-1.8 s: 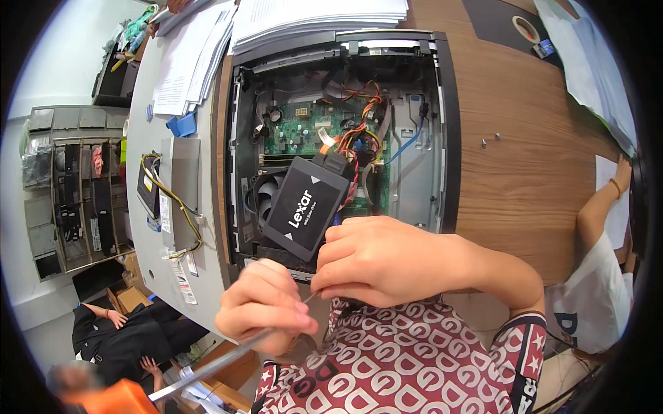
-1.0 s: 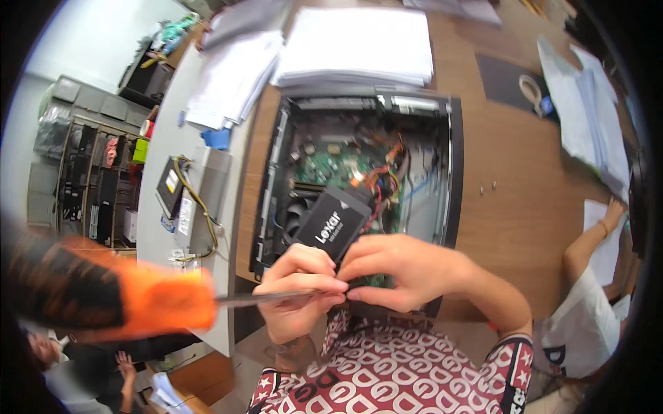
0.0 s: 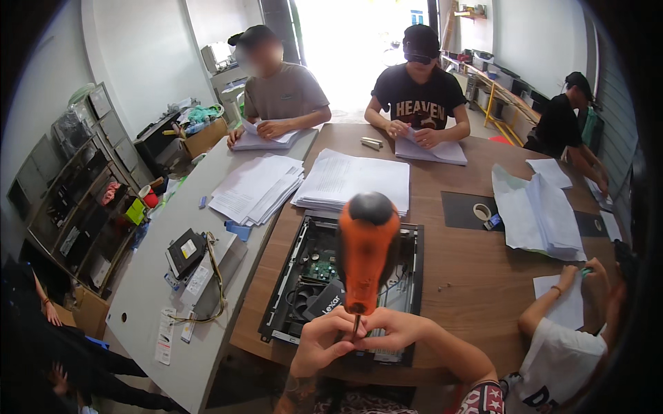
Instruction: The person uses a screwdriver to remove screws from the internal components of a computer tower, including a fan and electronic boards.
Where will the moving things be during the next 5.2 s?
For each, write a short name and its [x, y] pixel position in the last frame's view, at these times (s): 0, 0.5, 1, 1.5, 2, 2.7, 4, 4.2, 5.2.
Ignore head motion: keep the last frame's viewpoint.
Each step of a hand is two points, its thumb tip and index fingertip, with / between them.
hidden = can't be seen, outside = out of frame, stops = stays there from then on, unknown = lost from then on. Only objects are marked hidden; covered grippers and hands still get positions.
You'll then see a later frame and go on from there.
orange and black screwdriver: [366, 264] [369, 274] [373, 254] [342, 244] [330, 256] [336, 240] [315, 239] [327, 246] [316, 265]
left hand: [359, 341]/[359, 334] [360, 346]/[355, 340] [359, 342]/[367, 332] [356, 336]/[355, 332] [353, 340]/[360, 336] [353, 336]/[353, 326] [340, 345]/[351, 271] [293, 258]/[353, 149] [303, 298]/[353, 194]
right hand: [358, 350]/[347, 344] [353, 350]/[348, 343] [354, 349]/[348, 341] [350, 351]/[345, 341] stops

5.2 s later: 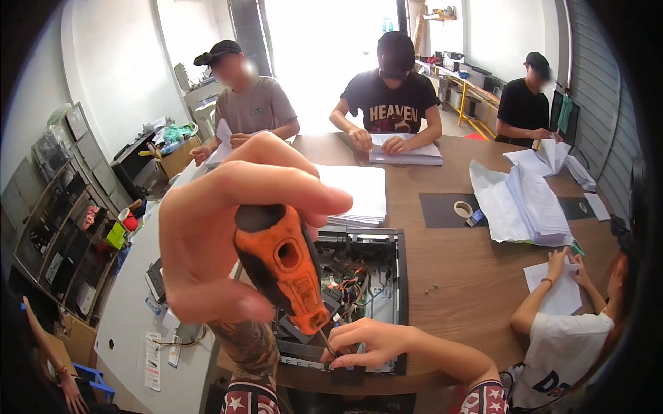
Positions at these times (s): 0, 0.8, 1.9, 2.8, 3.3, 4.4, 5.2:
orange and black screwdriver: [291, 279] [284, 277] [290, 261] [278, 260] [273, 250] [312, 242] [288, 243]
left hand: [269, 317]/[314, 197] [249, 327]/[249, 171] [258, 360]/[263, 251] [211, 263]/[244, 130] [153, 336]/[222, 101] [335, 342]/[344, 339] [315, 342]/[323, 328]

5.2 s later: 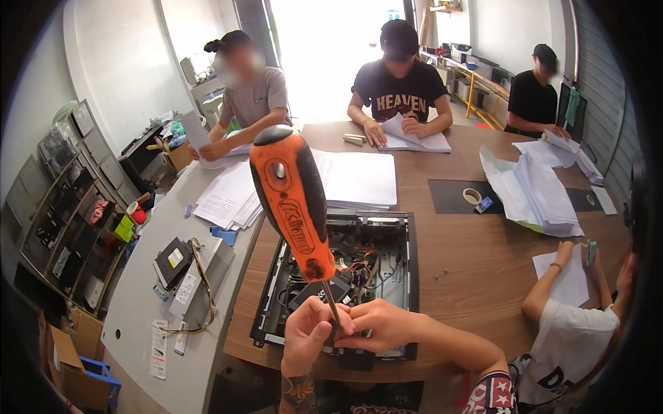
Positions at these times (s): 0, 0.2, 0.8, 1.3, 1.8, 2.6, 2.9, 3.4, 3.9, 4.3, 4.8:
orange and black screwdriver: [298, 223] [294, 229] [322, 252] [310, 238] [295, 247] [411, 222] [412, 222] [361, 226] [365, 219] [354, 228] [343, 226]
left hand: [325, 324]/[333, 311] [325, 325]/[335, 317] [350, 341]/[346, 331] [344, 332]/[348, 328] [346, 337]/[346, 333] [358, 337]/[359, 331] [362, 338]/[358, 333] [357, 342]/[354, 334] stops
right hand: [341, 349]/[343, 340] [342, 349]/[343, 341] [346, 354]/[341, 347] [342, 351]/[340, 342] [343, 353]/[339, 344] [350, 347]/[351, 340] [355, 344]/[359, 339] [357, 345]/[352, 339] [354, 345]/[348, 337] stops

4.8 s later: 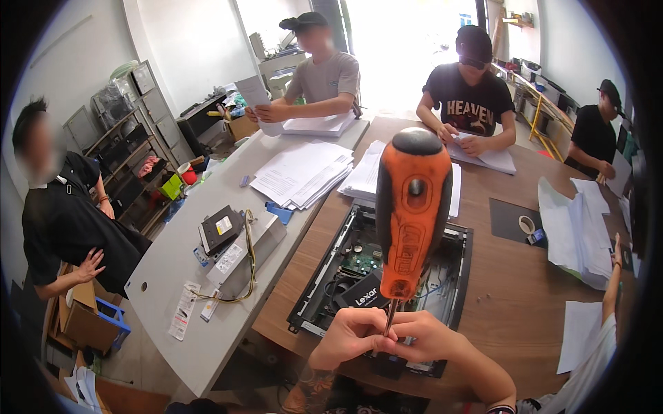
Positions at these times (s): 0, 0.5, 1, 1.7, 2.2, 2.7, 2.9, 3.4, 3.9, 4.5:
orange and black screwdriver: [409, 230] [382, 221] [252, 265] [293, 308] [344, 335] [225, 261] [302, 208] [351, 204] [445, 213] [464, 217]
left hand: [391, 346]/[395, 337] [388, 343]/[391, 338] [383, 355]/[371, 337] [360, 351]/[372, 359] [356, 332]/[372, 358] [376, 358]/[379, 347] [387, 345]/[393, 334] [391, 341]/[375, 332] [393, 344]/[399, 338] [399, 341]/[397, 336]
right hand: [385, 349]/[385, 342] [383, 350]/[377, 343] [383, 351]/[384, 343] [387, 340]/[385, 340] [385, 336]/[386, 331] [383, 337]/[384, 334] [385, 338]/[386, 333] [379, 354]/[386, 346] [391, 350]/[389, 344] [387, 347]/[397, 338]

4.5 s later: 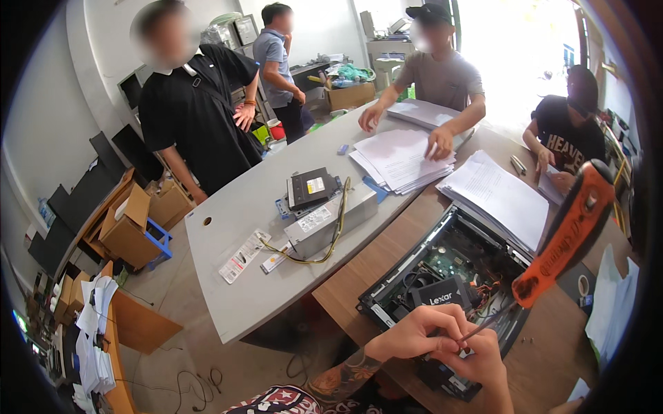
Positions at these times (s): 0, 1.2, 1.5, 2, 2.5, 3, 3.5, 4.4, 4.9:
orange and black screwdriver: [552, 252] [550, 250] [526, 231] [537, 245] [474, 227] [430, 215] [437, 215] [416, 221] [448, 237]
left hand: [455, 352]/[454, 347] [449, 353]/[459, 341] [447, 348]/[455, 337] [450, 355]/[459, 340] [444, 356]/[451, 344] stops
right hand: [435, 354]/[448, 349] [436, 356]/[443, 341] [434, 363]/[438, 346] [434, 356]/[440, 343] [434, 356]/[439, 347] [435, 355]/[433, 349] [433, 355]/[436, 347] [430, 358]/[429, 349] [430, 360]/[429, 351]

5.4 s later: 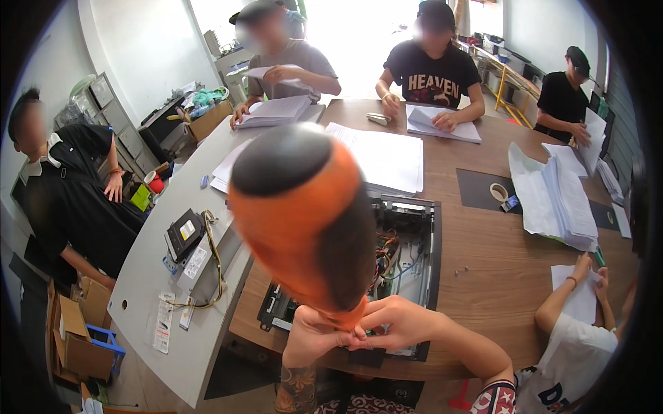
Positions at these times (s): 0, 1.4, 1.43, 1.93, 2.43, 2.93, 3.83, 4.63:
orange and black screwdriver: [309, 233] [338, 207] [339, 206] [395, 193] [358, 237] [354, 198] [330, 203] [350, 204]
left hand: [356, 341]/[358, 333] [363, 331]/[363, 326] [363, 332]/[363, 327] [368, 332]/[374, 323] [359, 345]/[364, 337] [365, 336]/[360, 324] [364, 333]/[362, 324] [365, 332]/[367, 331]

